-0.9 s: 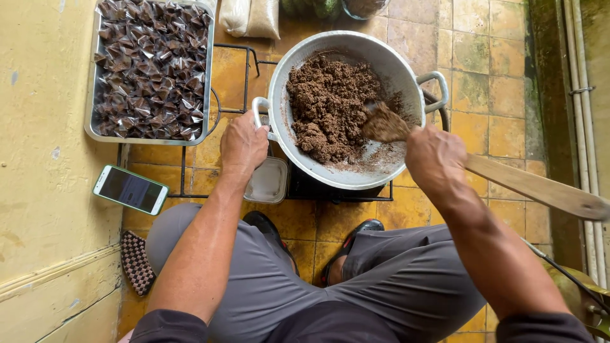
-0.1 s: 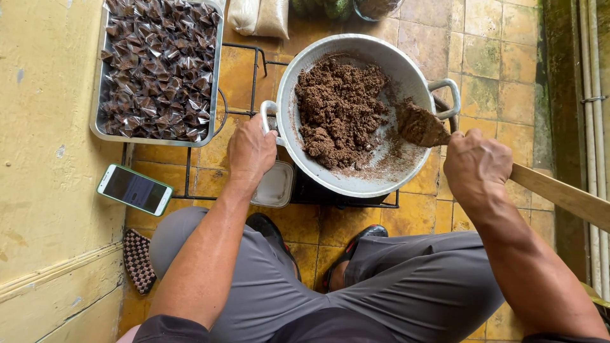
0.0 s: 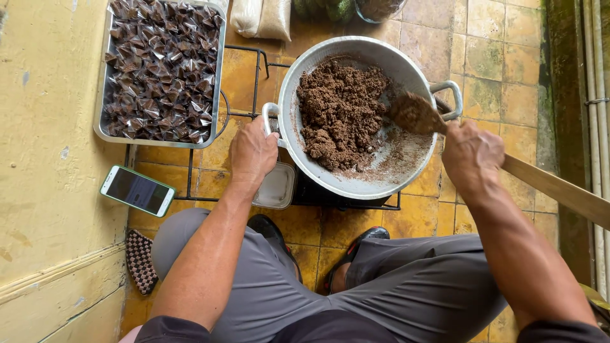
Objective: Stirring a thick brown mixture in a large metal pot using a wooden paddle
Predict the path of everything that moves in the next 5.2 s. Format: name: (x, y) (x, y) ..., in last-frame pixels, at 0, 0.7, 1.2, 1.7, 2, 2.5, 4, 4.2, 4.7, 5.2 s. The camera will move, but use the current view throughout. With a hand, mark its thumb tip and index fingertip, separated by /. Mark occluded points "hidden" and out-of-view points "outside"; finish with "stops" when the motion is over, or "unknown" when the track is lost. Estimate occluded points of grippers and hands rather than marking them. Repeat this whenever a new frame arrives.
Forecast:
long wooden paddle: (507, 164) (481, 167) (470, 179) (475, 180) (507, 185) (465, 213) (470, 196) (471, 177) (460, 164) (462, 189)
left hand: (276, 135)/(269, 136) (275, 135)/(267, 130) (276, 135)/(266, 122) (276, 135)/(265, 121) (277, 136)/(269, 130) (278, 136)/(266, 123) (278, 136)/(271, 137) stops
right hand: (454, 136)/(459, 138) (429, 141)/(415, 134) (426, 159)/(425, 157) (430, 149)/(422, 140) (448, 159)/(440, 149) (408, 190)/(406, 182) (419, 175)/(407, 167) (425, 143)/(417, 143) (421, 132)/(415, 127) (407, 165)/(400, 156)

